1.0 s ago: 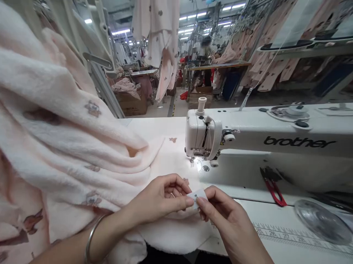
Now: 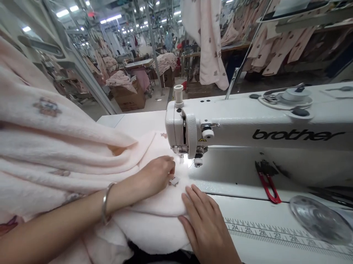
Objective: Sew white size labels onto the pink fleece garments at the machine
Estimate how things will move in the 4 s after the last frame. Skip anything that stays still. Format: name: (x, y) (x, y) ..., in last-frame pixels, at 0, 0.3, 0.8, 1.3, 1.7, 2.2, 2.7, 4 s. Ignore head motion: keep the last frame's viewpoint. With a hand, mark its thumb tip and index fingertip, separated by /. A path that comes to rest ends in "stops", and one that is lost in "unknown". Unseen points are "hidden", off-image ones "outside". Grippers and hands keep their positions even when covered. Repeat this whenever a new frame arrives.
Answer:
white size label: (173, 178) (175, 170) (169, 164) (167, 184) (164, 208) (153, 212) (181, 178) (179, 177)
left hand: (171, 174)/(171, 176) (175, 168)/(173, 170) (166, 162)/(164, 165) (164, 219)/(162, 224) (160, 203)/(156, 205) (147, 202)/(142, 205) (181, 174)/(177, 176) (168, 187)/(174, 174)
right hand: (185, 213)/(183, 196) (188, 197)/(188, 204) (190, 204)/(189, 193) (180, 190)/(177, 194) (178, 188)/(173, 172) (186, 196)/(180, 195) (187, 199)/(187, 207) (187, 197)/(186, 181)

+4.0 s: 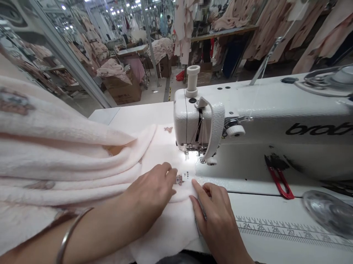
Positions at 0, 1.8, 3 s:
pink fleece garment: (97, 172) (106, 164) (107, 163)
white size label: (186, 176) (185, 163) (185, 156)
left hand: (176, 189)/(181, 174) (178, 187)/(185, 169) (178, 173)/(185, 163)

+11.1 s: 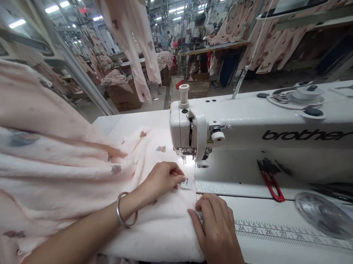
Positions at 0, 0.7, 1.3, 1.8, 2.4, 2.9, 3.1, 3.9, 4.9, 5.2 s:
pink fleece garment: (97, 176) (102, 174) (99, 174) (101, 176) (104, 176) stops
white size label: (186, 182) (182, 172) (177, 164) (182, 175) (184, 178) stops
left hand: (186, 178)/(183, 180) (178, 170)/(178, 171) (172, 161)/(175, 163) (176, 169)/(177, 169) (182, 175)/(180, 178) (180, 175)/(180, 178) (181, 174)/(180, 176) (174, 198)/(187, 184) stops
right hand: (195, 208)/(196, 206) (196, 209)/(199, 199) (192, 219)/(184, 208) (191, 198)/(190, 187) (191, 200)/(189, 182) (192, 201)/(188, 183) stops

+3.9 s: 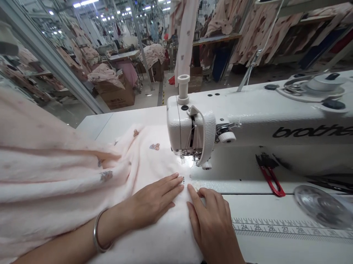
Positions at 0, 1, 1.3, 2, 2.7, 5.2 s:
pink fleece garment: (94, 182) (96, 180) (96, 182) (100, 177) (99, 177) (97, 167)
white size label: (185, 180) (185, 181) (185, 181) (179, 166) (178, 164) (177, 157)
left hand: (174, 202)/(187, 187) (173, 202)/(187, 187) (173, 201)/(186, 187) (169, 187)/(179, 172) (170, 183)/(180, 169) (175, 185)/(172, 183)

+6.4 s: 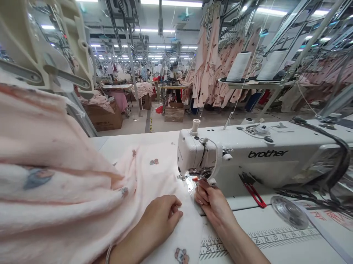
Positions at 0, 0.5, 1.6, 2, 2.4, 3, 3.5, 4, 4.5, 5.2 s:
red thread snips: (253, 191) (253, 191) (253, 191) (254, 185) (241, 219) (232, 192) (214, 204) (219, 202) (219, 197) (213, 203)
left hand: (179, 214)/(181, 208) (191, 206)/(202, 199) (206, 201)/(208, 203) (210, 207)/(212, 210) (209, 207)/(210, 210) (198, 198)/(199, 200) (201, 199)/(201, 203) (203, 193)/(198, 194) (206, 195)/(200, 197) (206, 197)/(201, 199)
right hand: (196, 178)/(196, 183) (195, 186)/(194, 197) (246, 202)/(243, 210) (257, 191)/(249, 189) (248, 226)/(244, 230) (232, 197)/(240, 206) (218, 209)/(222, 217) (224, 197)/(221, 209) (221, 196)/(218, 211) (215, 202)/(211, 217)

